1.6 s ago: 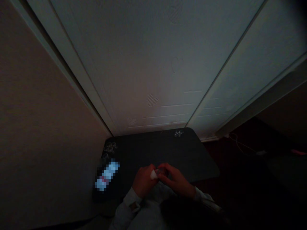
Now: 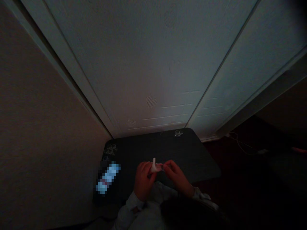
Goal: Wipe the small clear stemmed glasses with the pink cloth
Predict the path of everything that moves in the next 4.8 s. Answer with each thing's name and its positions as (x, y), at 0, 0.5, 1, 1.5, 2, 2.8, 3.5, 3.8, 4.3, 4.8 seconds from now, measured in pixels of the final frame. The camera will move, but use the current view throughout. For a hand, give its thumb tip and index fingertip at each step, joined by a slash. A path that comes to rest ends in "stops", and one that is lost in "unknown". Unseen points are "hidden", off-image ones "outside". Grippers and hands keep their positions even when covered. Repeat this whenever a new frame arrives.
pink and white cloth: (155, 167) (153, 169) (154, 173) (154, 173) (153, 173) (155, 176) (154, 176) (154, 177) (154, 179) (154, 176)
small clear stemmed glass: (161, 167) (160, 169) (162, 169) (162, 169) (161, 170) (161, 170) (161, 169) (161, 171) (161, 173) (161, 178)
left hand: (155, 171)/(156, 166) (154, 172)/(154, 169) (155, 171)/(157, 165) (155, 169)/(157, 163) (151, 165)/(153, 159) (154, 169)/(155, 165) (155, 175)/(151, 165) (156, 178)/(152, 168) (155, 175)/(153, 173) (154, 170)/(151, 165)
right hand: (163, 164)/(164, 168) (161, 169)/(162, 170) (161, 172)/(160, 167) (163, 171)/(162, 167) (161, 172)/(160, 169) (163, 175)/(159, 175) (164, 171)/(163, 164) (163, 172)/(163, 166) (162, 168)/(161, 172) (161, 170)/(163, 174)

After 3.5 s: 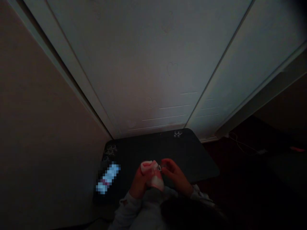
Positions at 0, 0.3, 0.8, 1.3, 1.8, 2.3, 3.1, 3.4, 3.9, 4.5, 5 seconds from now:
pink and white cloth: (153, 174) (153, 175) (153, 177) (152, 174) (160, 171) (166, 162) (174, 157) (165, 160) (162, 163) (166, 155) (150, 159)
small clear stemmed glass: (160, 167) (160, 169) (160, 171) (159, 176) hidden hidden (156, 153) (159, 159) (160, 159) (160, 160) (146, 158)
left hand: (154, 172)/(150, 164) (155, 176)/(151, 166) (154, 172)/(152, 171) (153, 168)/(150, 164) (162, 174)/(163, 166) (166, 158)/(162, 155) (159, 157)/(157, 154) (164, 163)/(165, 157) (161, 168)/(164, 167) (161, 163)/(162, 158) (146, 160)/(149, 153)
right hand: (162, 169)/(162, 162) (162, 170)/(161, 164) (160, 166)/(160, 170) (160, 168)/(162, 172) (163, 164)/(164, 168) (172, 162)/(171, 159) (174, 153)/(173, 149) (166, 160)/(165, 154) (159, 158)/(157, 158) (169, 147)/(162, 154) (147, 162)/(144, 152)

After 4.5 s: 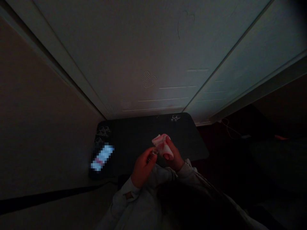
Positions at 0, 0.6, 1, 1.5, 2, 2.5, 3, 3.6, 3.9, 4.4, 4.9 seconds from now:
pink and white cloth: (163, 146) (143, 152) (151, 151) (185, 153) (198, 157) (202, 152) (218, 145) (211, 154) (213, 155) (215, 157) (215, 163)
small clear stemmed glass: (155, 151) (139, 149) (146, 147) (178, 149) (193, 152) (198, 145) (207, 141) (204, 149) (202, 149) stops
left hand: (156, 155)/(158, 149) (139, 152)/(142, 144) (146, 151)/(148, 144) (182, 152)/(178, 145) (198, 155)/(193, 148) (206, 148)/(198, 143) (214, 147)/(205, 138) (208, 151)/(203, 142) (199, 147)/(192, 138) (198, 147)/(190, 137) (197, 145)/(192, 137)
right hand: (167, 137)/(157, 143) (140, 158)/(138, 142) (150, 152)/(145, 142) (184, 157)/(173, 148) (196, 160)/(186, 151) (201, 154)/(194, 149) (221, 145)/(203, 137) (211, 157)/(197, 145) unknown

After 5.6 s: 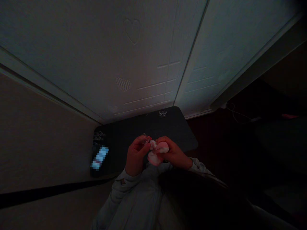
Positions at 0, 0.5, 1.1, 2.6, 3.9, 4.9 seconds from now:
pink and white cloth: (158, 152) (158, 152) (157, 146) (167, 153) (164, 159) (162, 157)
small clear stemmed glass: (150, 142) (149, 142) (148, 141) (158, 146) (158, 152) (156, 156)
left hand: (150, 144)/(149, 140) (150, 143)/(150, 142) (150, 144)/(148, 139) (159, 150)/(157, 144) (159, 157)/(161, 151) (154, 164)/(157, 162)
right hand: (157, 154)/(156, 145) (157, 153)/(156, 146) (155, 147)/(155, 141) (166, 152)/(161, 139) (162, 156)/(160, 147) (166, 145)/(157, 146)

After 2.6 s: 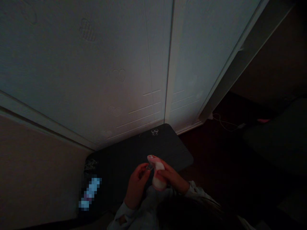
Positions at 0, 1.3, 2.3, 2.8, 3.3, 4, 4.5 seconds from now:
pink and white cloth: (158, 172) (157, 180) (155, 179) (151, 181) (153, 177) (144, 169) (140, 163)
small clear stemmed glass: (150, 167) (151, 173) (149, 178) (146, 176) (147, 174) (138, 166) (135, 160)
left hand: (151, 170)/(150, 165) (152, 179)/(154, 172) (148, 187)/(150, 185) (143, 187)/(148, 182) (147, 184)/(151, 180) (141, 169)/(138, 164) (137, 161)/(136, 162)
right hand: (158, 172)/(152, 158) (154, 177)/(152, 167) (157, 164)/(149, 166) (153, 167)/(144, 172) (152, 165)/(145, 170) (143, 165)/(139, 161) (139, 160)/(134, 158)

